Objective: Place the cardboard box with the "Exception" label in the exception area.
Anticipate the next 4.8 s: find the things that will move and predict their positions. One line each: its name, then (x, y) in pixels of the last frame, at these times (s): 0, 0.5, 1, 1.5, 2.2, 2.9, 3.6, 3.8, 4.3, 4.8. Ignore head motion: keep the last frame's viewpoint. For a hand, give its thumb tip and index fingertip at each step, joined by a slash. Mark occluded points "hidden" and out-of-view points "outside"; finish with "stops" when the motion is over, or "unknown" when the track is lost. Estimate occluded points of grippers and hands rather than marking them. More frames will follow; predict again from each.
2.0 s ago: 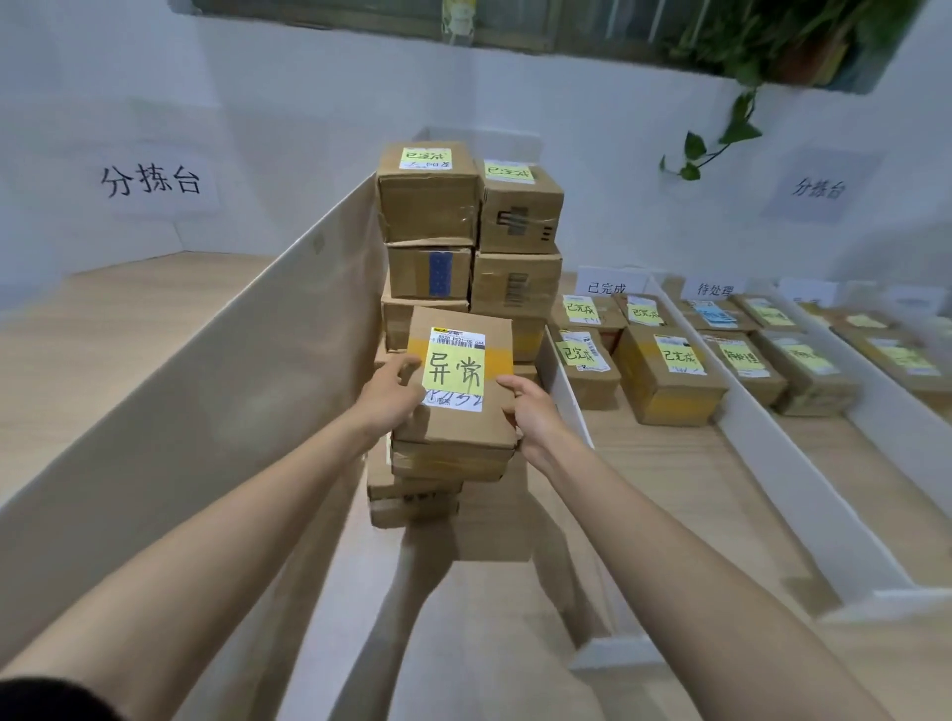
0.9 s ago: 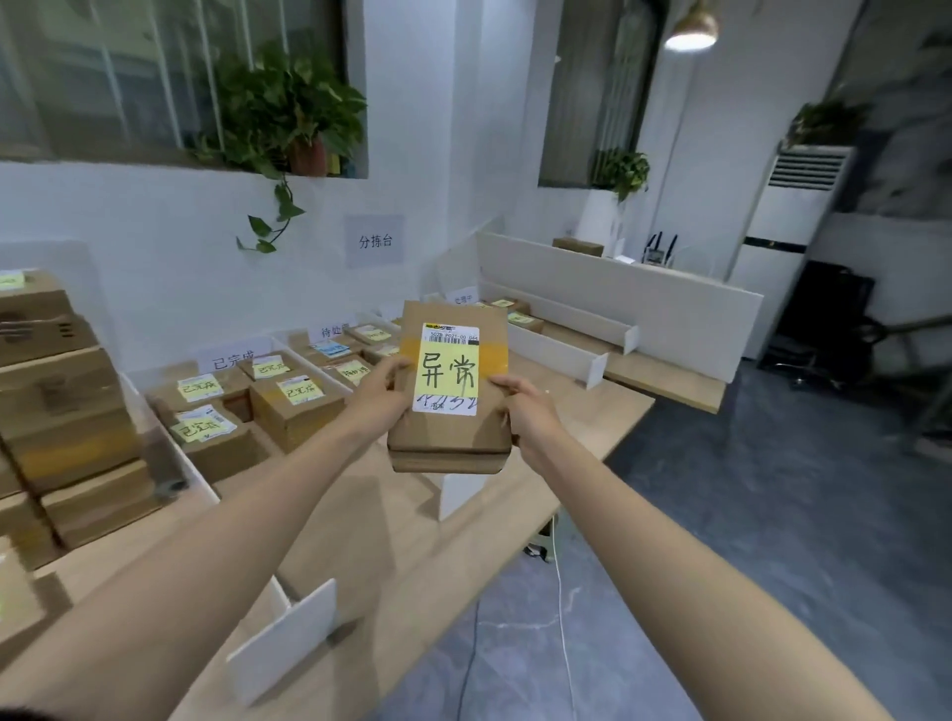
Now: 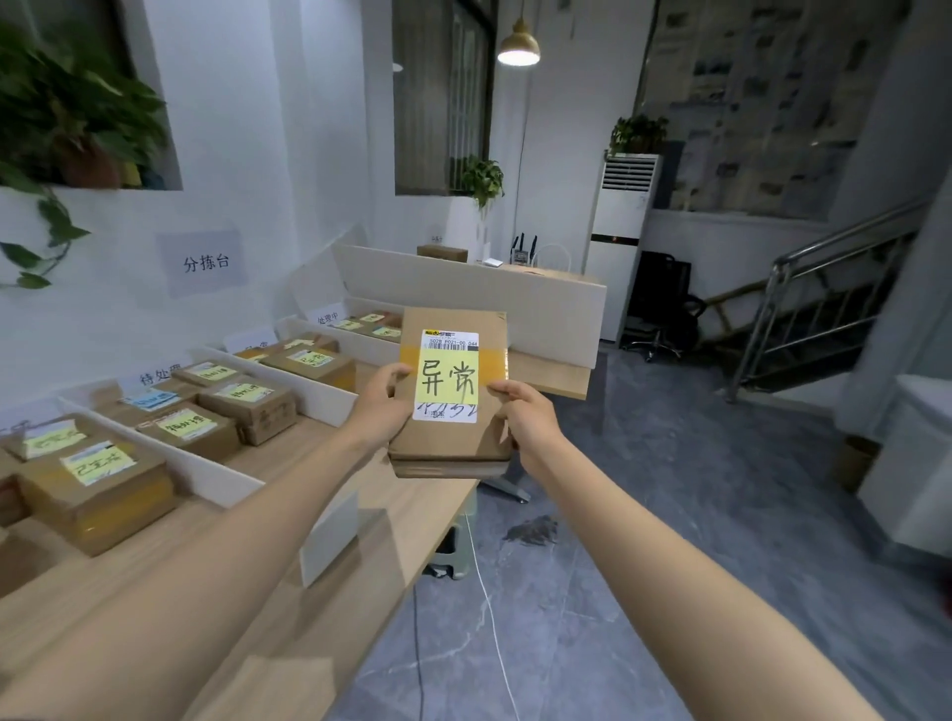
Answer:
cardboard box with yellow tape and "异常" (Exception) label: (451, 389) (470, 334) (487, 318) (505, 300) (467, 286) (410, 293) (384, 330) (379, 338) (373, 352) (361, 350)
left hand: (425, 395)/(414, 369) (448, 343)/(441, 323) (474, 321)/(462, 307) (496, 302)/(484, 292) (459, 291)/(450, 281) (400, 302)/(399, 290) (375, 335)/(369, 332) (376, 346)/(365, 342) (374, 357)/(360, 355) (362, 354)/(349, 351)
right hand: (513, 421)/(489, 390) (518, 357)/(500, 335) (527, 337)/(510, 317) (540, 316)/(524, 299) (498, 299)/(484, 287) (435, 302)/(424, 292) (405, 329)/(393, 324) (399, 334)/(388, 331) (393, 348)/(381, 347) (382, 347)/(368, 344)

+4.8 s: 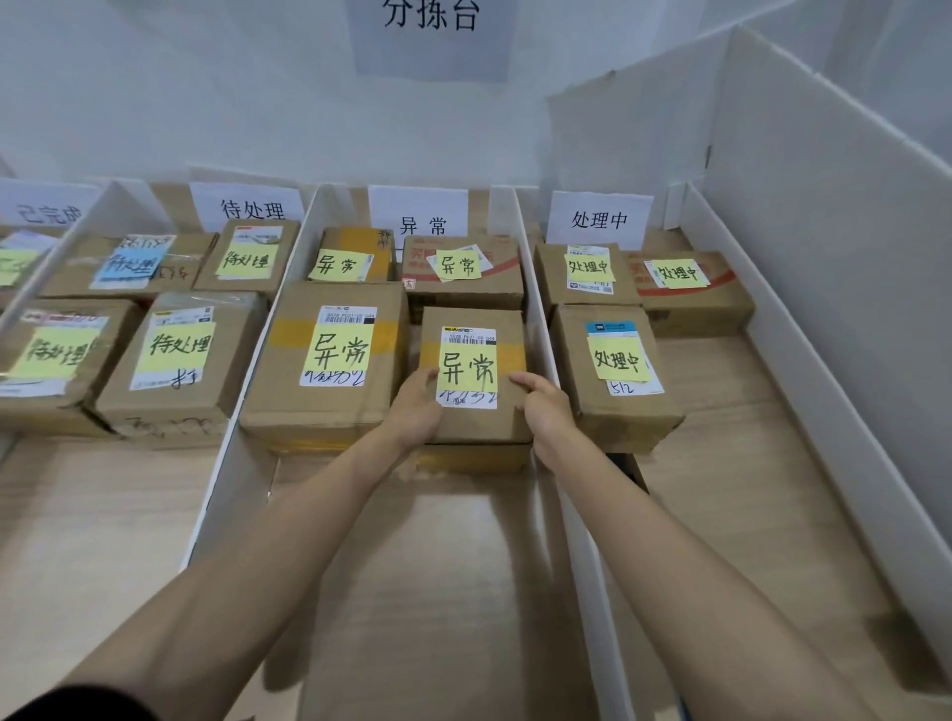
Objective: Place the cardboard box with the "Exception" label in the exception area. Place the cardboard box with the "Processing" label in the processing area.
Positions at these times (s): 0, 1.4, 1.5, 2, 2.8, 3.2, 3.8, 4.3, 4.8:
cardboard box with yellow tape and "异常" (Exception) label: (470, 384) (466, 358) (465, 356) (464, 379) (464, 379) (464, 379) hidden hidden hidden
left hand: (440, 405)/(441, 367) (444, 405)/(441, 391) (441, 391)/(438, 365) (342, 346)/(339, 302) unknown
right hand: (530, 406)/(508, 375) (495, 415)/(493, 391) (500, 399)/(499, 378) (487, 344)/(490, 311) outside unknown

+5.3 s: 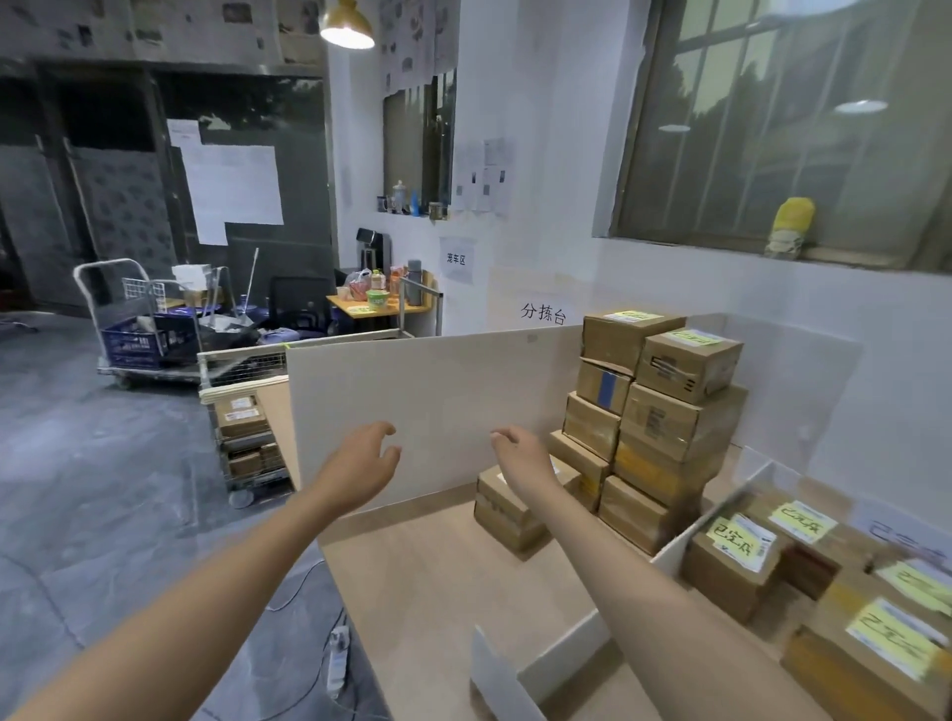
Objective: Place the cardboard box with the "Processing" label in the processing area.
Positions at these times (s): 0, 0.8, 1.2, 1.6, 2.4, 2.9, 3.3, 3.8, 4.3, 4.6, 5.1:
cardboard box with clear tape and "处理中" (Processing) label: (521, 501) (521, 501) (521, 501) (527, 492) (533, 513) (538, 499) (550, 481) (575, 476) (695, 579) outside hidden
left hand: (395, 442)/(389, 425) (444, 403)/(449, 396) (476, 423)/(481, 423) (500, 444)/(502, 448) (503, 466)/(525, 464) (508, 458)/(530, 451) (506, 447)/(531, 435) (515, 437)/(549, 419) (598, 508)/(649, 488) (732, 677)/(831, 680) unknown
right hand: (497, 435)/(483, 435) (514, 407)/(511, 411) (530, 426)/(529, 427) (546, 459)/(543, 458) (551, 497)/(554, 484) (550, 487)/(554, 471) (550, 475)/(557, 455) (559, 472)/(569, 451) (660, 585)/(686, 560) outside unknown

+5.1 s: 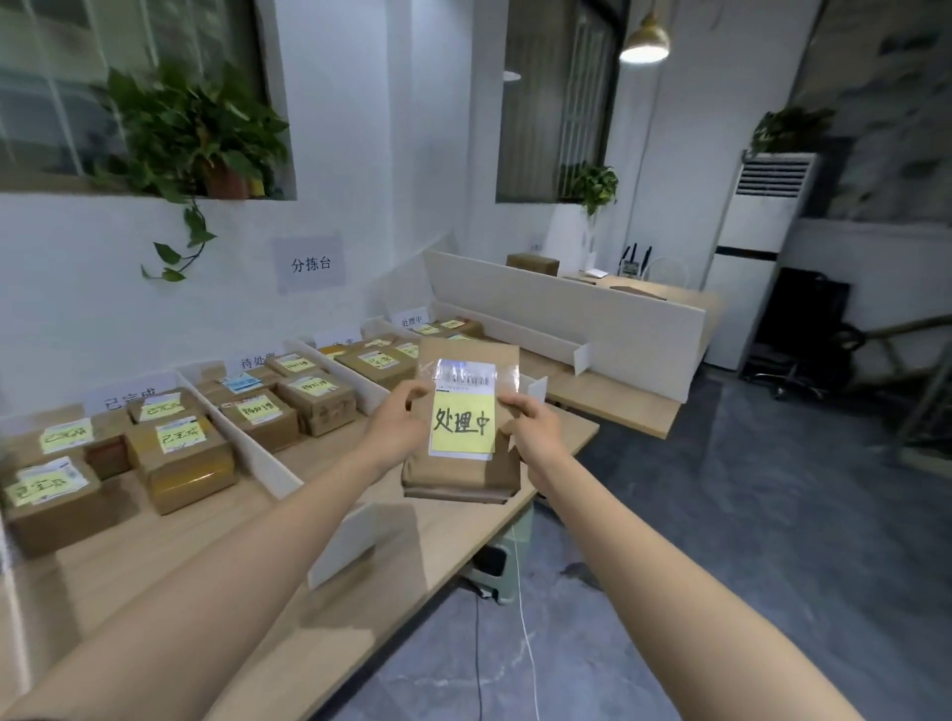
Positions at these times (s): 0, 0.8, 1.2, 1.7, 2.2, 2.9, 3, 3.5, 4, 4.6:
cardboard box with clear tape and "处理中" (Processing) label: (463, 421) (585, 397) (581, 343) (569, 329) (577, 310) (575, 305) (572, 306) (543, 296) (528, 311) (529, 332)
left hand: (416, 425)/(430, 390) (551, 394)/(561, 371) (561, 340)/(560, 323) (549, 329)/(550, 314) (561, 309)/(557, 296) (559, 308)/(553, 298) (557, 308)/(551, 300) (528, 295)/(528, 292) (516, 314)/(513, 309) (519, 339)/(512, 334)
right hand: (510, 434)/(495, 399) (628, 413)/(616, 382) (614, 350)/(605, 330) (598, 337)/(590, 319) (598, 317)/(590, 302) (585, 306)/(581, 299) (583, 308)/(578, 301) (552, 297)/(547, 293) (533, 311)/(530, 309) (534, 331)/(530, 329)

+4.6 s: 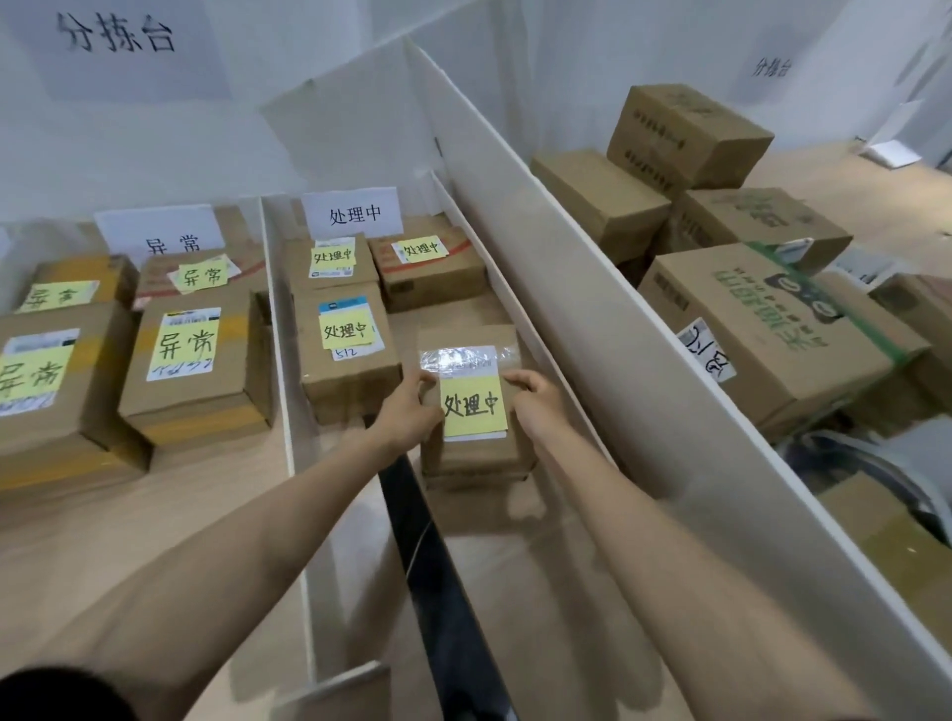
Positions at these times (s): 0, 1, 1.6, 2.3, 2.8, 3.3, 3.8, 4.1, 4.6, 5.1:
cardboard box with clear tape and "处理中" (Processing) label: (473, 404) (468, 385) (464, 368) (454, 314) (452, 306) (442, 321) (442, 321) (442, 321) (442, 321) hidden
left hand: (437, 412)/(437, 381) (448, 394)/(455, 367) (458, 439)/(453, 392) (454, 373)/(451, 332) (446, 345)/(438, 324) (339, 293)/(326, 267) (29, 267)/(23, 243) outside unknown
right hand: (506, 391)/(502, 377) (508, 384)/(501, 368) (511, 440)/(501, 387) (497, 367)/(488, 322) (486, 344)/(480, 325) (430, 286)/(431, 276) (227, 237)/(234, 220) outside outside unknown

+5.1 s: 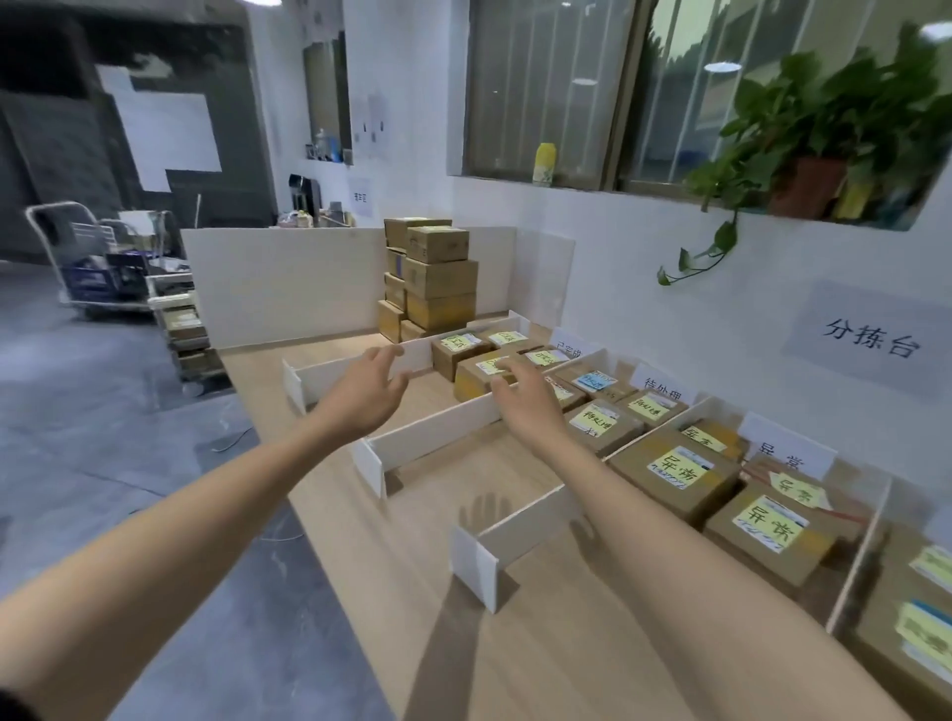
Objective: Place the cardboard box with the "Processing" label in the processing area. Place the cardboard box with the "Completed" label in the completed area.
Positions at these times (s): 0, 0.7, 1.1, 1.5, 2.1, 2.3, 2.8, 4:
left hand: (408, 367)/(401, 347) (197, 331)/(198, 316) (153, 317)/(157, 305) (165, 295)/(167, 286) (195, 273)/(197, 265) (201, 267)/(206, 260) (220, 256)/(229, 253) (338, 238)/(346, 234)
right hand: (498, 373)/(493, 359) (292, 325)/(295, 314) (232, 310)/(236, 304) (227, 288)/(232, 283) (248, 263)/(252, 260) (251, 262)/(254, 261) (260, 259)/(265, 260) (369, 246)/(376, 246)

